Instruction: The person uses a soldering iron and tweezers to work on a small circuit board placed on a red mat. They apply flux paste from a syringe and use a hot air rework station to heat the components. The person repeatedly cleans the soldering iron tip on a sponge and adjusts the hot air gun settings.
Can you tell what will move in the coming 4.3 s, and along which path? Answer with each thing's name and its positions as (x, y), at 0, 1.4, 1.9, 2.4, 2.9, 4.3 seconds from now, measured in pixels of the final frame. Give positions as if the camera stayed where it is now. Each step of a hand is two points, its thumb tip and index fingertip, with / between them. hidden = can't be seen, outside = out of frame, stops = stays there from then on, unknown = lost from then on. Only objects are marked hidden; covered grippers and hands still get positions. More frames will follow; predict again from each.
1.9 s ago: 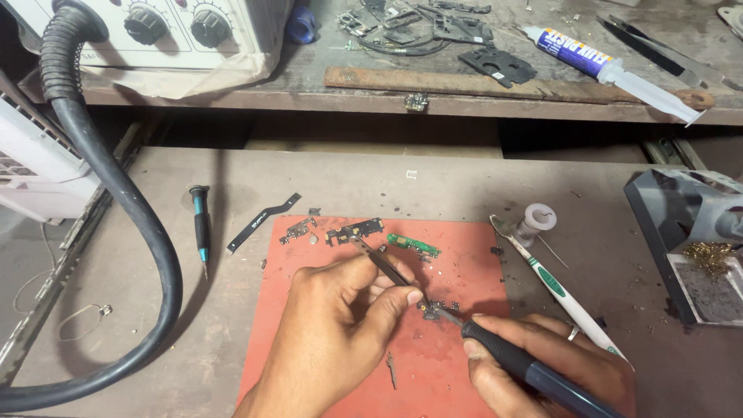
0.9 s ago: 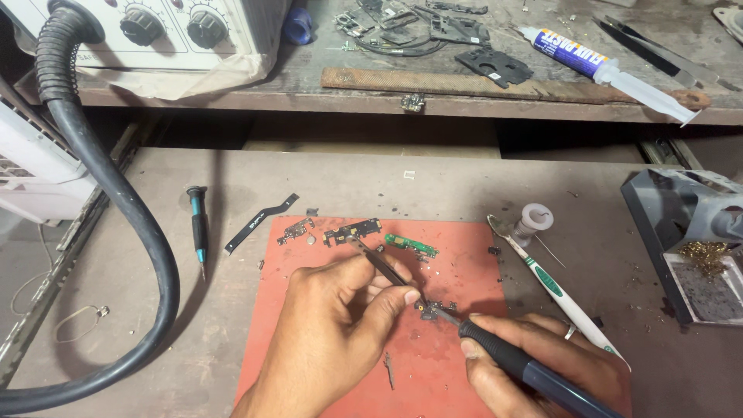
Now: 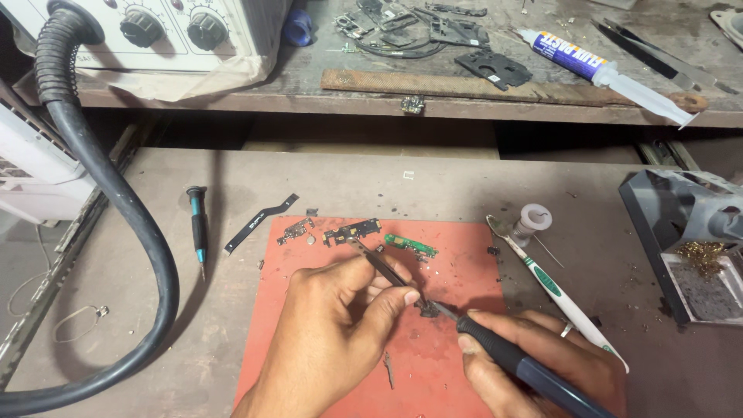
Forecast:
blue and black soldering iron: (520, 366) (539, 370) (545, 369) (546, 365) (547, 364) (549, 341)
slim metal tweezers: (382, 267) (386, 263) (396, 281) (391, 263) (356, 216) (380, 211)
left hand: (404, 293)/(408, 282) (406, 287)/(410, 278) (415, 302)/(411, 284) (408, 285)/(405, 278) (382, 238)/(374, 234) (401, 236)/(394, 224)
right hand: (469, 344)/(475, 318) (485, 353)/(491, 320) (487, 348)/(490, 318) (488, 346)/(495, 312) (490, 346)/(495, 316) (492, 324)/(498, 294)

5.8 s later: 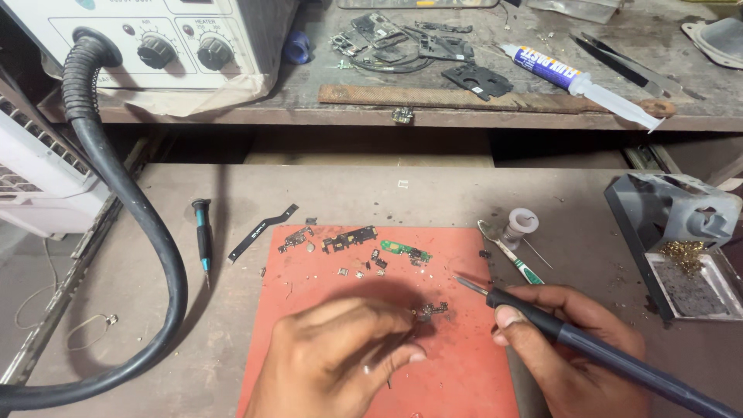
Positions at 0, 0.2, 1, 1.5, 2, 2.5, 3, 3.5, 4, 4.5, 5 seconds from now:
slim metal tweezers: (389, 343) (394, 363) (376, 306) (419, 267) (427, 266) (400, 252) (365, 258) (387, 278) (384, 278) (383, 279) (383, 268)
left hand: (416, 352)/(397, 326) (422, 365)/(403, 338) (396, 320)/(385, 303) (443, 297)/(427, 282) (443, 299)/(419, 293) (423, 271)/(390, 279) (389, 278)/(383, 276) (401, 309)/(394, 289) (399, 309)/(369, 310) (405, 305)/(388, 296) (409, 295)/(397, 283)

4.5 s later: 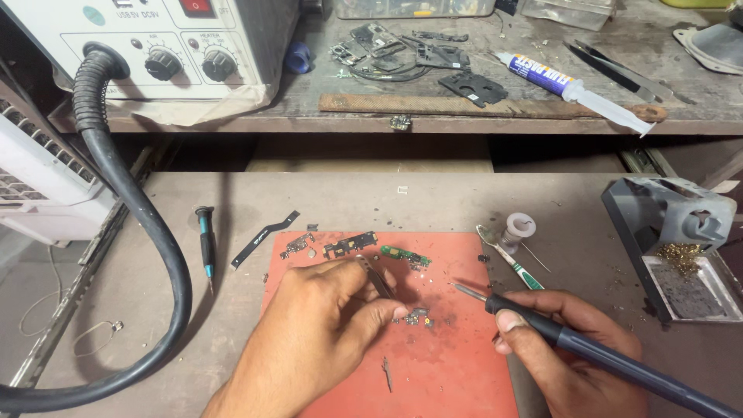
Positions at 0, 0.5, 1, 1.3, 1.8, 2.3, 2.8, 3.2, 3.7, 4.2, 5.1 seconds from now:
blue and black soldering iron: (563, 338) (565, 338) (569, 345) (585, 335) outside outside outside outside stops
slim metal tweezers: (378, 282) (379, 271) (393, 266) (420, 260) (678, 174) (712, 150) (691, 165) (667, 189) (523, 239) (441, 275) (433, 310)
small dark circuit board: (414, 318) (411, 317) (428, 311) stops
flux paste syringe: (572, 92) (572, 92) (572, 92) (572, 92) (572, 92) (572, 92) (572, 92) (572, 92) (572, 92) (572, 92) (586, 70)
left hand: (400, 308)/(384, 299) (404, 298)/(392, 286) (415, 293)/(403, 281) (432, 283)/(424, 264) (687, 208)/(679, 182) (728, 177)/(712, 153) (703, 187)/(697, 172) (679, 226)/(671, 205) (531, 254)/(530, 225) (397, 275)/(405, 258) (548, 69)/(555, 38)
right hand: (511, 327)/(511, 305) (511, 329)/(513, 302) (513, 338)/(521, 308) (536, 332)/(550, 300) outside outside (710, 225)/(724, 219) (681, 282)/(688, 285) (558, 278)/(567, 261) (481, 288)/(481, 273) (579, 65)/(601, 27)

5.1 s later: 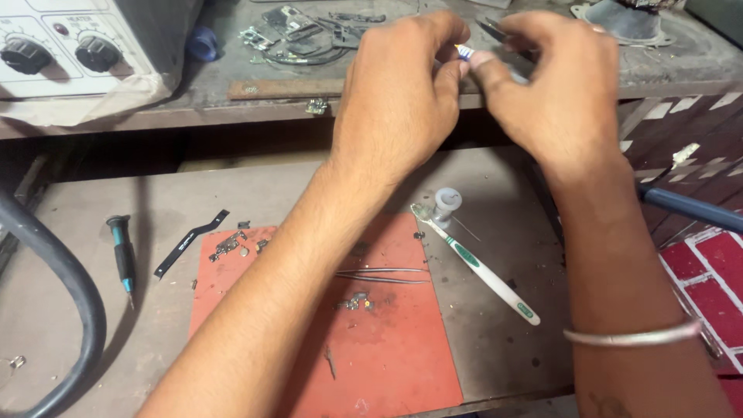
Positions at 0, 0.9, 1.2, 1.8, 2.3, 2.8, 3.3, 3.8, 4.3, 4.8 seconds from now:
small dark circuit board: (358, 302) (358, 302) (361, 311) (366, 328) (371, 341) stops
flux paste syringe: (493, 65) (560, 117) (546, 175) (503, 235) (488, 289) (483, 296) (481, 295) stops
left hand: (456, 65)/(459, 34) (504, 118)/(533, 91) (498, 194)/(500, 172) (446, 255)/(446, 226) (349, 350)/(356, 330) (355, 356)/(360, 340) (354, 355)/(354, 343) (354, 354)/(356, 341) (352, 355)/(353, 342) (345, 351)/(352, 329)
right hand: (488, 60)/(503, 23) (557, 122)/(587, 84) (569, 180)/(630, 122) (491, 248)/(596, 177) (483, 296)/(568, 238) (480, 305)/(569, 243) (478, 305)/(566, 245) (476, 306)/(563, 245) (476, 310)/(567, 247) (472, 311)/(563, 249)

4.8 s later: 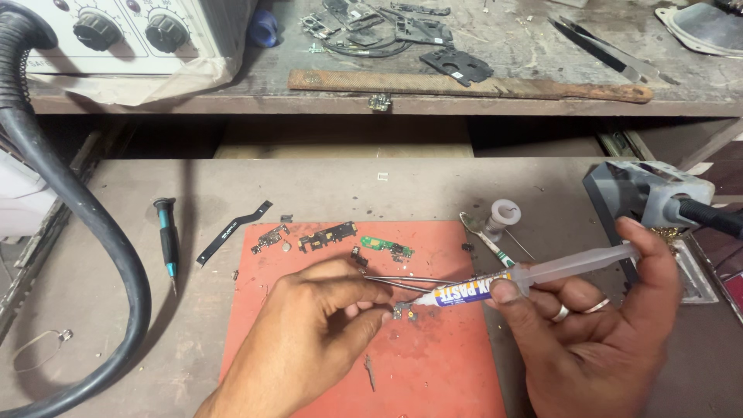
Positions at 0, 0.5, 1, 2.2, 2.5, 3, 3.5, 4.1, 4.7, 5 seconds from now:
flux paste syringe: (519, 279) (526, 282) (529, 283) (530, 283) (528, 283) (546, 275) (673, 160) (661, 26) (647, 32) (649, 33)
left hand: (379, 318)/(387, 297) (376, 321)/(382, 305) (375, 319)/(383, 304) (370, 319)/(380, 302) (368, 320)/(378, 305) (372, 319)/(381, 309) (441, 222)/(446, 183) (489, 68)/(501, 28) (452, 95)/(462, 57) (445, 97)/(455, 58)
right hand: (513, 291)/(624, 232) (519, 289)/(634, 230) (519, 291)/(640, 235) (520, 291)/(647, 234) (518, 289)/(644, 230) (534, 284)/(666, 229) (619, 178)/outside (589, 70)/(682, 52) (580, 87)/(636, 59) (582, 90)/(636, 62)

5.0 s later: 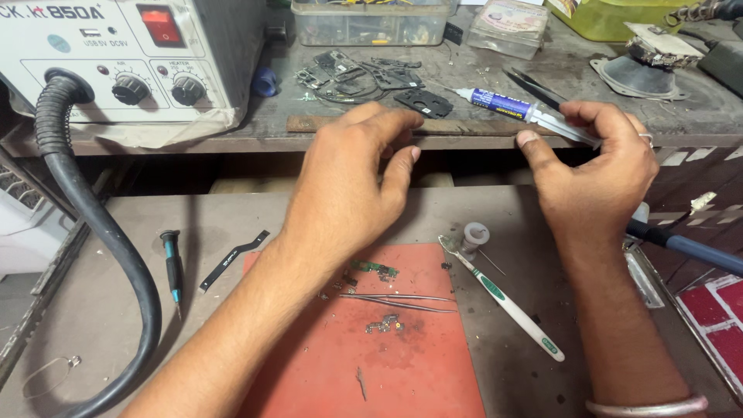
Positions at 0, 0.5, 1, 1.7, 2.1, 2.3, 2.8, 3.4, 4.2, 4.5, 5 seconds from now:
black hot air gun with hose: hidden hidden hidden outside outside outside outside outside (391, 138) (413, 145) (385, 188)
left hand: (409, 151)/(415, 121) (360, 165)/(363, 135) (386, 237)/(394, 201) (143, 72)/(93, 8) (183, 48)/outside (162, 19)/outside outside outside (293, 190)/(294, 124) (358, 275)/(341, 239) (376, 224)/(351, 140)
right hand: (528, 140)/(566, 119) (541, 152)/(574, 127) (453, 244)/(467, 221) (415, 272)/(417, 246) (423, 275)/(432, 247) (418, 274)/(432, 245) (450, 290)/(458, 260) (454, 288)/(464, 256) (430, 157)/(395, 172) (452, 155)/(411, 175) (442, 192)/(401, 175)

